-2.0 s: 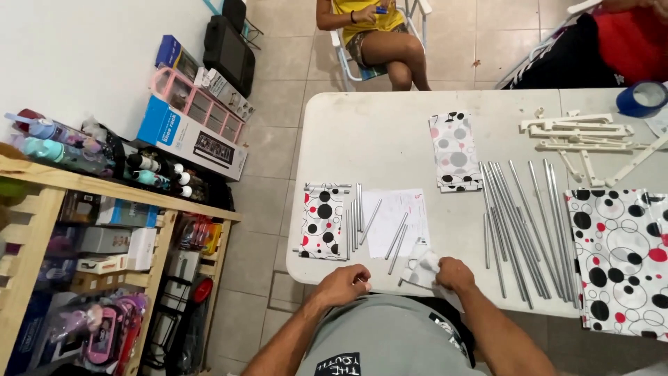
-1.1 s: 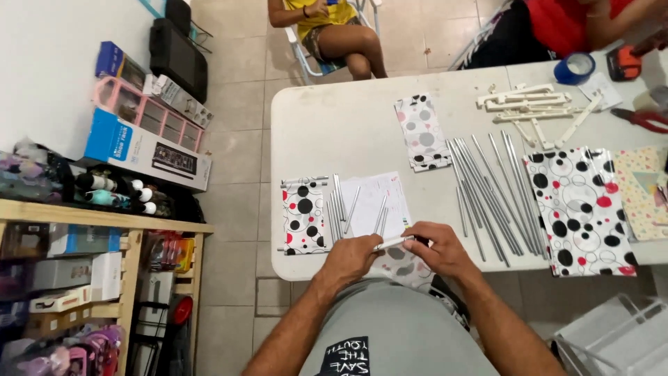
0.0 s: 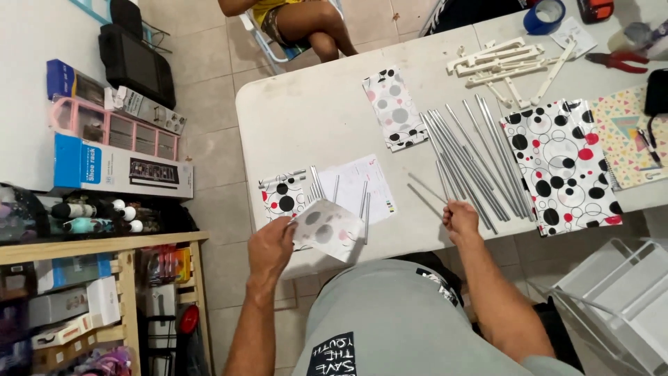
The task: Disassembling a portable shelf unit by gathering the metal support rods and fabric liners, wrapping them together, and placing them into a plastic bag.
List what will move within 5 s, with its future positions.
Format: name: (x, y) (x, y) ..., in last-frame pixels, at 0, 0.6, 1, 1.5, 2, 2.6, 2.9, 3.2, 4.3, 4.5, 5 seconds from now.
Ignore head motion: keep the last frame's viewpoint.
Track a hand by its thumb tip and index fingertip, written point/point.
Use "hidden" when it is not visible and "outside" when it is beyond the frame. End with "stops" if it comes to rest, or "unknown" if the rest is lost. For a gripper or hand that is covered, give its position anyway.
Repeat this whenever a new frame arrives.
small polka-dot fabric liner: (328, 229) (366, 210) (352, 195) (395, 106) stops
small polka-dot fabric liner: (284, 198) (284, 198) (284, 198) (284, 198) (284, 198) (286, 223) (333, 231) (324, 247) (369, 238) (371, 235) (308, 214)
short metal rod: hidden hidden hidden hidden hidden hidden (334, 220) (383, 202) (437, 192) stops
short metal rod: hidden hidden hidden hidden hidden hidden hidden hidden hidden (376, 219) (420, 219)
left hand: (294, 225)/(292, 225) (338, 221)/(340, 219) (318, 213)/(317, 206) (338, 246)/(334, 236) (307, 246)/(306, 237) (290, 214)/(293, 211) (324, 225)/(327, 223) (322, 244)/(323, 244) (357, 228)/(350, 205) (359, 220)/(357, 218) (273, 211)/(275, 210)
right hand: (450, 203)/(452, 203) (392, 220)/(396, 202) (379, 185)/(381, 184) (414, 126)/(420, 125) (415, 189)/(418, 188) (407, 221)/(411, 215) (345, 220)/(341, 213) (409, 199)/(404, 197) (371, 225)/(366, 222) (384, 233)/(380, 231) (424, 236)/(428, 231)

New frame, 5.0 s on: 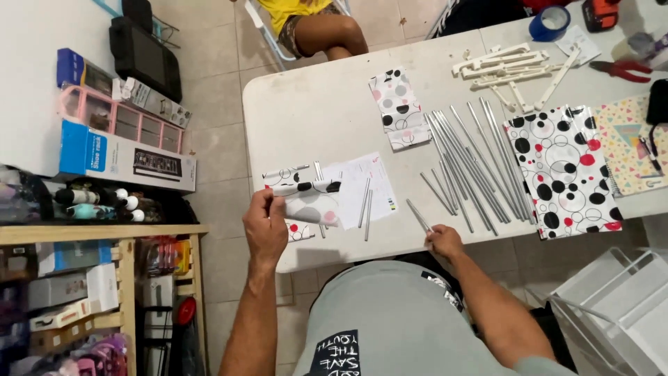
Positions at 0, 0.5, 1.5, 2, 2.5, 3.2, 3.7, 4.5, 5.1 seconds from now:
small polka-dot fabric liner: (310, 203) (355, 214) (398, 105) stops
small polka-dot fabric liner: (292, 180) (292, 180) (292, 180) (292, 180) (276, 204) (271, 200) (353, 223) (378, 202) (364, 211)
short metal rod: (420, 218) (433, 196) (433, 196) (433, 196) (433, 196) (433, 196) hidden hidden hidden
short metal rod: hidden hidden hidden hidden hidden (282, 202) (381, 200) (437, 192) (437, 192)
left hand: (277, 197)/(278, 197) (320, 199)/(314, 190) (361, 242)/(361, 243) (297, 247)/(302, 230) (291, 235)/(295, 230) (282, 205)/(288, 200) (341, 208)/(348, 206) (343, 204)/(351, 197) (339, 234)/(381, 242)
right hand: (424, 235)/(427, 231) (390, 225)/(378, 211) (418, 119)/(427, 114) (447, 249)/(450, 248) (428, 261)/(432, 258) (359, 234)/(357, 220) (407, 199)/(401, 198) (434, 201)/(427, 201) (409, 182)/(396, 191)

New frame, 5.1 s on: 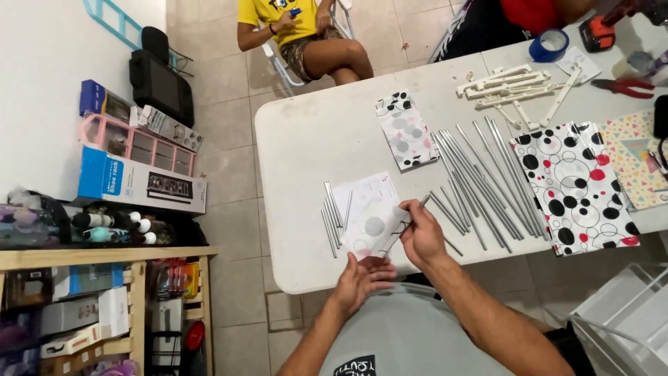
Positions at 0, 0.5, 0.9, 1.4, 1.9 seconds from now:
small polka-dot fabric liner: (374, 230) (348, 229) (336, 229) (399, 249) (424, 196)
short metal rod: (407, 225) (436, 215) (440, 242) (444, 224) hidden
left hand: (348, 253)/(390, 261) (336, 236)/(340, 239) (328, 243)/(327, 243) (379, 267)/(381, 233) (416, 194)/(399, 172)
right hand: (416, 200)/(404, 209) (460, 200)/(439, 207) (460, 242)/(451, 246) (422, 223)/(416, 216) (453, 212)/(456, 196)

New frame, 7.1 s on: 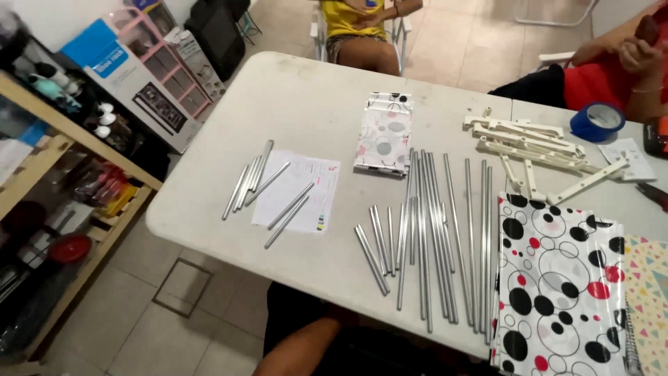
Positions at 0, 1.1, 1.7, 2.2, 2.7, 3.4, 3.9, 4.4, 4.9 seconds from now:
bundle of long metal rods: (444, 238) (444, 238) (444, 238) (444, 238) (444, 238) (442, 246) (436, 242) (437, 241) (426, 233)
left hand: (362, 284)/(365, 275) outside/(371, 365) (335, 354)/(342, 343) (348, 353)/(351, 337) (338, 350)/(340, 337) (391, 260)/(378, 233) (429, 233)/(411, 219) (451, 244)/(436, 232) (444, 241)/(432, 232)
right hand: (433, 362)/(433, 362) (395, 373)/(389, 359) (367, 371)/(365, 350) (370, 364)/(373, 349) outside (457, 273)/(481, 262) (432, 258)/(458, 247) (433, 254)/(436, 250) (418, 262)/(428, 252)

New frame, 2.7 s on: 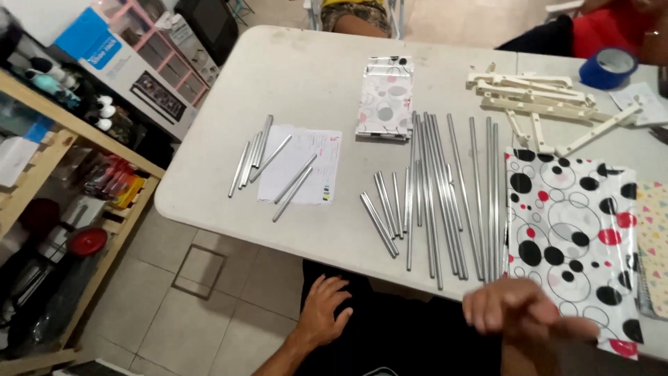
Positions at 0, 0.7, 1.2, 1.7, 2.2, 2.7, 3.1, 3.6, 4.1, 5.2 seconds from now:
bundle of long metal rods: (449, 196) (448, 203) (441, 200) (443, 199) (431, 192) (487, 153) (492, 178) (495, 183) (433, 139) (307, 179)
stack of large polka-dot fabric liners: (572, 245) (572, 245) (572, 245) (572, 245) (572, 245) (572, 245) (572, 245) (572, 245) (572, 245) (547, 265)
left hand: (350, 308)/(351, 296) (396, 218)/(382, 193) (433, 188)/(415, 179) (456, 198)/(441, 188) (449, 195)/(437, 189) (468, 202)/(474, 193) (465, 211)/(467, 214) (459, 218)/(463, 210) (450, 211)/(446, 201) (349, 252)/(346, 234)
right hand: (597, 329)/(510, 305) (463, 225)/(488, 213) (437, 213)/(463, 201) (438, 210)/(442, 207) (423, 218)/(433, 208) (415, 211)/(428, 196) (415, 222)/(424, 209) (414, 233)/(423, 223) (409, 249)/(423, 219) (602, 335)/(598, 317)

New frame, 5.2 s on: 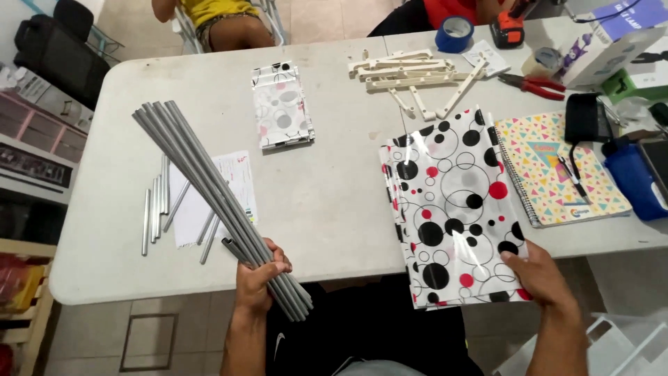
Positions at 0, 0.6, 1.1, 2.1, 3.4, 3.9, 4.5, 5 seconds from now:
bundle of long metal rods: (221, 207) (355, 190) (365, 186) stops
stack of large polka-dot fabric liners: (456, 211) (371, 192) stops
bunch of short metal rods: (158, 205) (158, 205) (158, 205) (158, 205) (144, 198) (149, 192) (108, 166) (184, 185)
pair of short metal rods: (208, 234) (208, 234) (208, 234) (214, 208) hidden hidden hidden hidden
left hand: (283, 264)/(275, 248) (366, 234)/(357, 221) (371, 221)/(352, 199) (230, 215)/(211, 200) (171, 192)/(135, 201) (160, 208)/(156, 204) (146, 171)/(146, 168) (212, 183)/(208, 180)
right hand: (505, 253)/(500, 240) (399, 230)/(405, 211) (400, 235)/(408, 216) (432, 230)/(439, 223) (419, 230)/(431, 228) (414, 233)/(425, 231) (417, 235)/(426, 231) (422, 234)/(426, 230)

